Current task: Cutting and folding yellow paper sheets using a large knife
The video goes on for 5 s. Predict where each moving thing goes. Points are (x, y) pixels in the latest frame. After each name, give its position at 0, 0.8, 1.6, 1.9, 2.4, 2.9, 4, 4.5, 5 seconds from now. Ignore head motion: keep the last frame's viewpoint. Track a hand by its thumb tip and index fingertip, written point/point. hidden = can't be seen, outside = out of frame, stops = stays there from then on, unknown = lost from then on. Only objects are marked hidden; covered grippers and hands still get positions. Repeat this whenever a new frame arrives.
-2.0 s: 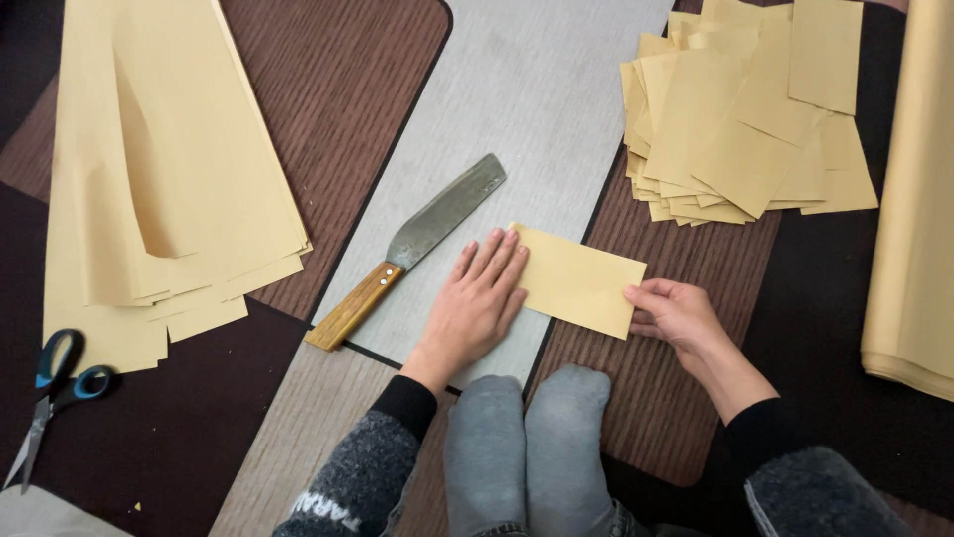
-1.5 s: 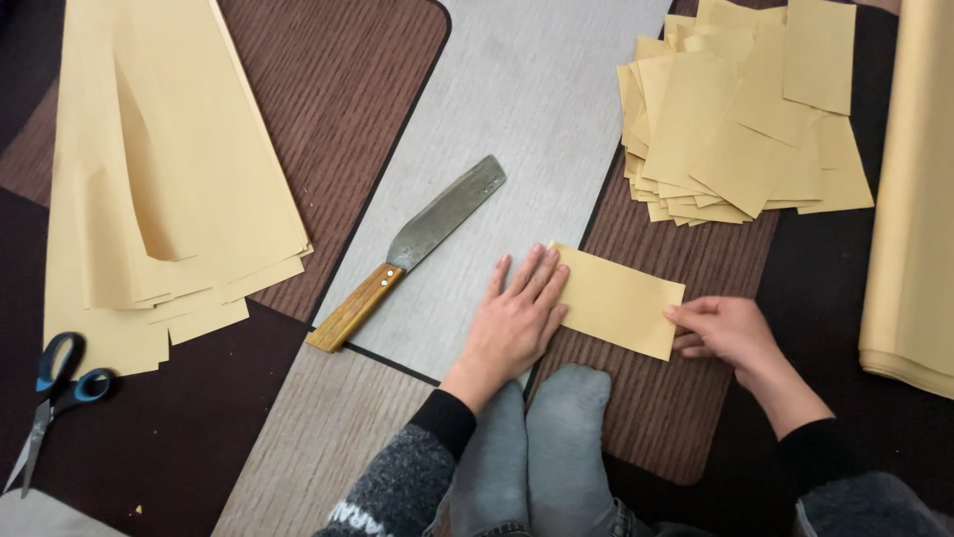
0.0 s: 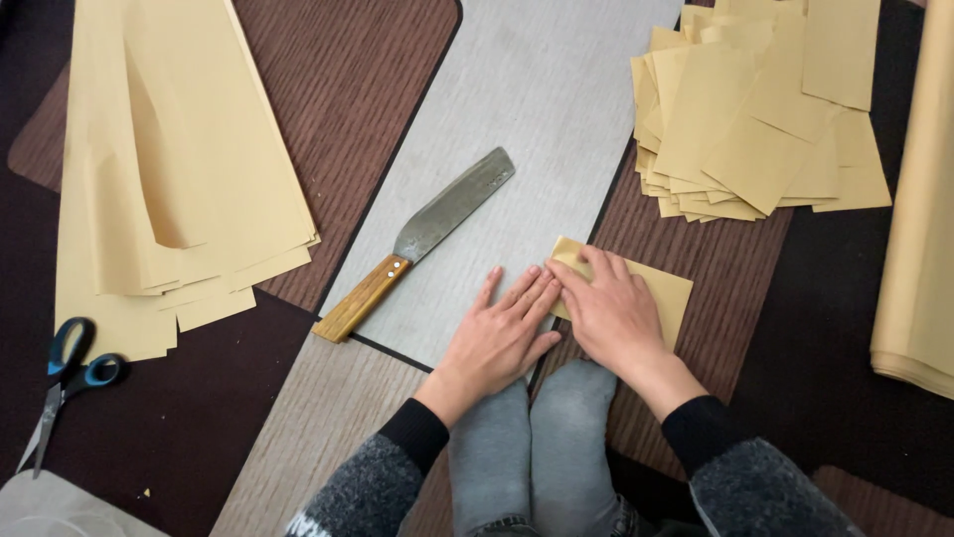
small folded yellow paper: (617, 295) (618, 294) (619, 293) (616, 295) (615, 294) (615, 298) (620, 298) (648, 295) (682, 293)
large knife with wooden handle: (416, 243) (416, 243) (416, 243) (416, 243) (416, 243) (416, 243) (416, 243) (417, 245) (444, 253)
left hand: (559, 337)/(558, 280) (559, 338)/(558, 283) (549, 308)/(552, 285) (541, 337)/(545, 314) (536, 358)/(537, 334) (525, 356)/(526, 344) (548, 251)/(550, 260) (417, 273)/(394, 236) (437, 282)/(403, 241)
right hand: (566, 292)/(555, 268) (581, 270)/(564, 246) (579, 272)/(563, 246) (581, 271)/(565, 247) (582, 270)/(565, 247) (583, 284)/(580, 235) (631, 317)/(632, 308) (663, 314)/(658, 319) (696, 312)/(677, 316)

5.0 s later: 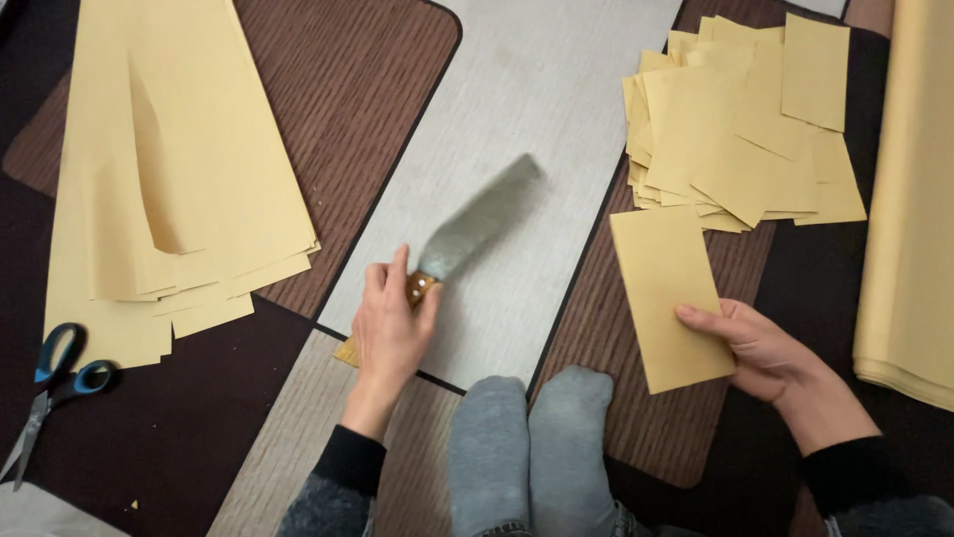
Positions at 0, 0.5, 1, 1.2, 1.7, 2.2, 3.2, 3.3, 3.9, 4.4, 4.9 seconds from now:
small folded yellow paper: (672, 298) (697, 292) (691, 292) (675, 299) (635, 311) (662, 305) (678, 310) (671, 311) (664, 316) (633, 315) (667, 307)
large knife with wooden handle: (443, 258) (486, 284) (491, 286) (504, 287) (541, 283) (505, 279) (500, 282) (512, 284) (515, 283) (544, 284) (509, 276)
left hand: (435, 288)/(401, 246) (472, 314)/(450, 286) (478, 319)/(454, 289) (486, 317)/(466, 288) (528, 309)/(507, 280) (487, 310)/(471, 278) (481, 314)/(468, 281) (497, 309)/(479, 279) (496, 312)/(480, 277) (533, 312)/(519, 277) (492, 306)/(476, 275)
right hand: (686, 317)/(668, 321) (710, 310)/(691, 319) (706, 312)/(688, 320) (687, 317)/(677, 327) (648, 332)/(649, 340) (676, 327)/(671, 334) (691, 330)/(689, 342) (682, 331)/(681, 341) (675, 339)/(676, 345) (646, 338)/(645, 340) (680, 329)/(679, 339)

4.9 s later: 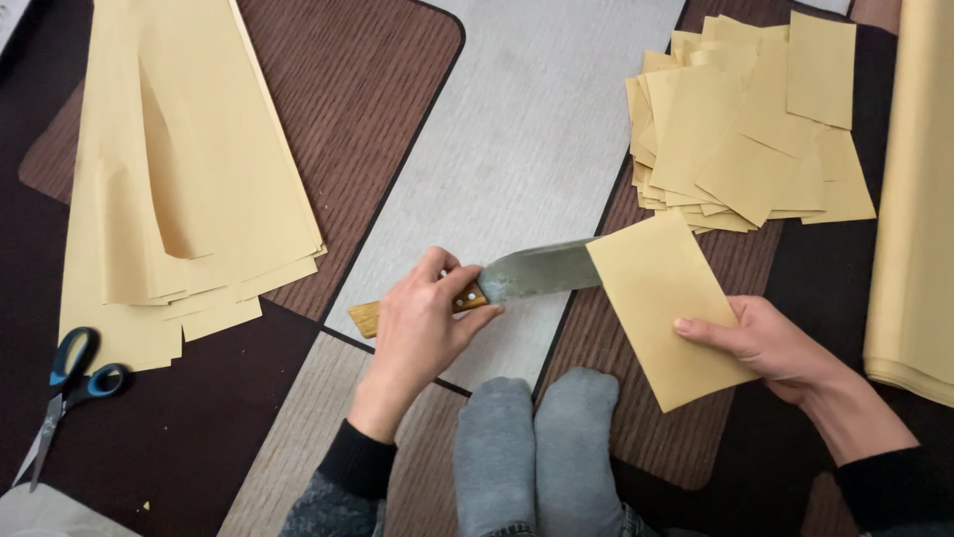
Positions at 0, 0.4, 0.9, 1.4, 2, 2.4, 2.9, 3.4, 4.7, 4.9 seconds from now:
small folded yellow paper: (671, 309) (637, 317) (664, 318) (675, 329) (634, 339) (664, 342) (684, 371) (716, 407) (884, 251) (894, 204)
large knife with wooden handle: (511, 277) (544, 281) (536, 284) (528, 283) (551, 290) (526, 294) (571, 313) (631, 338) (444, 386) (443, 386)
left hand: (494, 308)/(478, 276) (528, 308)/(516, 271) (516, 306)/(503, 277) (511, 308)/(495, 274) (534, 315)/(523, 279) (506, 311)/(492, 278) (517, 318)/(509, 281) (540, 335)/(533, 290) (383, 328)/(338, 280) (371, 330)/(336, 286)
right hand: (684, 331)/(683, 341) (651, 341)/(650, 344) (675, 338)/(677, 345) (687, 352)/(685, 356) (650, 357)/(651, 364) (678, 352)/(681, 362) (671, 369)/(671, 375) (648, 382)/(667, 386) (758, 238)/(756, 240) (792, 199)/(786, 211)

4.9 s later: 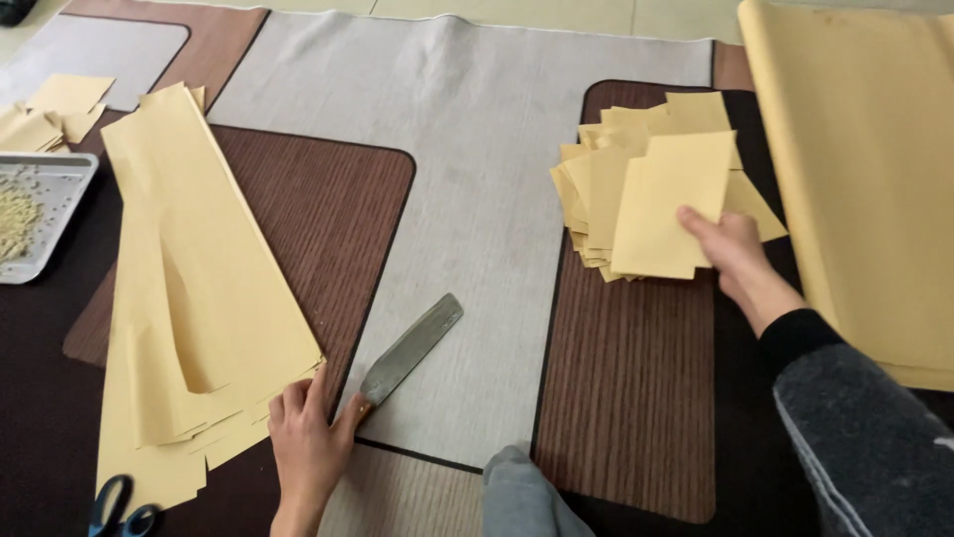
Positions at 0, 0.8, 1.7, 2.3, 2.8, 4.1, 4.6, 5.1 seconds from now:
small folded yellow paper: (671, 206) (661, 166) stops
large knife with wooden handle: (376, 388) (393, 358) stops
long yellow paper strip: hidden (269, 220) (347, 243) (472, 263) (476, 290) (589, 312) (580, 321) (579, 318)
left hand: (359, 400)/(322, 366) (352, 372)/(326, 312) (488, 295)/(473, 304) (550, 325)/(571, 356) (533, 304)/(540, 316) (636, 342)/(656, 314) (634, 372)/(642, 333) (636, 372)/(645, 331)
right hand: (687, 217)/(690, 228) (632, 227)/(647, 196) (514, 291)/(497, 298) (683, 316)/(677, 313) (682, 338)/(681, 337) (701, 349)/(703, 340) (704, 332)/(699, 340) (702, 341)/(697, 345)

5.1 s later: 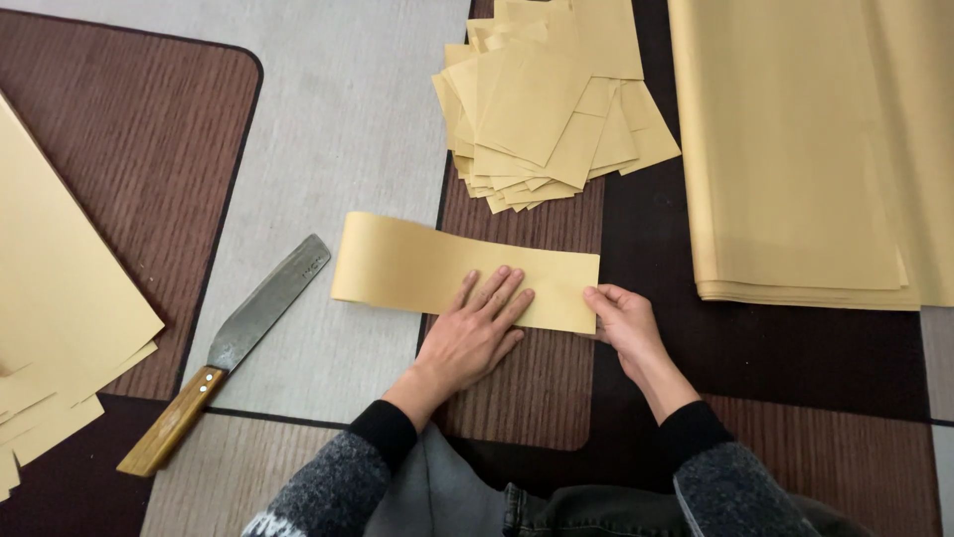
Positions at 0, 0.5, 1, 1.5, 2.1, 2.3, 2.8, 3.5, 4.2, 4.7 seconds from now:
long yellow paper strip: (467, 276) (470, 276) (471, 274) (473, 275) (469, 274) (470, 274) (469, 272) (474, 278) (501, 290) (507, 289)
left hand: (523, 333)/(532, 289) (526, 334)/(536, 290) (528, 335)/(537, 291) (529, 336)/(539, 291) (529, 334)/(538, 290) (527, 333)/(536, 290) (526, 331)/(536, 288) (515, 323)/(520, 276) (422, 318)/(422, 267) (390, 310)/(393, 266)
right hand: (589, 291)/(586, 294) (594, 291)/(588, 293) (595, 290)/(590, 290) (597, 291)/(590, 291) (596, 289)/(589, 290) (596, 289)/(590, 289) (594, 287)/(588, 287) (600, 288)/(595, 290) (621, 288)/(619, 288) (624, 292)/(618, 294)

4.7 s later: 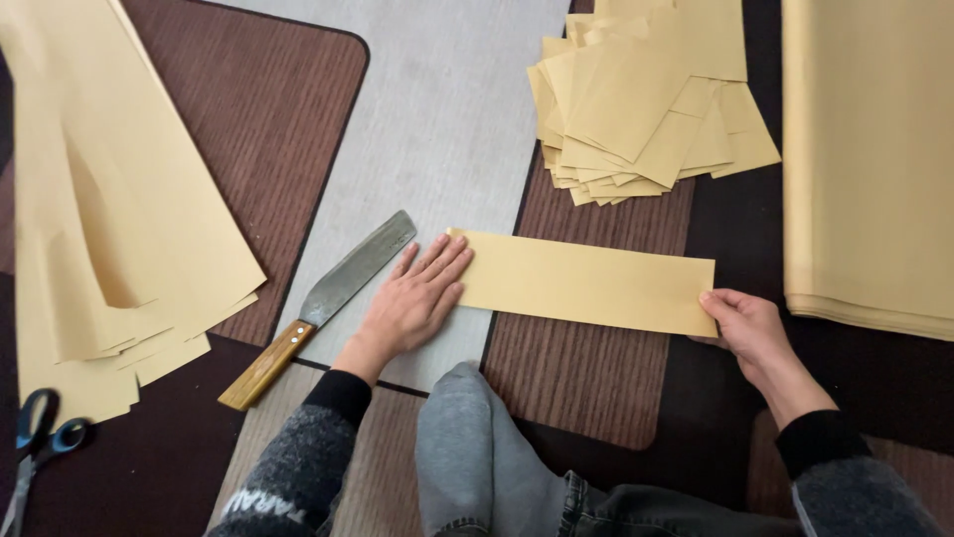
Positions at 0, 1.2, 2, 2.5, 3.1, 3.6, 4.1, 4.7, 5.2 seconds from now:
long yellow paper strip: (578, 282) (595, 282) (599, 282) (594, 278) stops
left hand: (461, 288)/(468, 246) (479, 293)/(483, 249) (467, 320)/(469, 270) (458, 318)/(468, 275) (456, 319)/(465, 276) (456, 323)/(465, 278) (456, 274)/(461, 255) (440, 337)/(448, 323) (439, 298)/(455, 284)
right hand: (707, 300)/(699, 302) (609, 268)/(606, 242) (484, 267)/(484, 252) (473, 265)/(467, 247) (480, 254)/(470, 234) (478, 249)/(468, 221) (477, 249)/(467, 233) stops

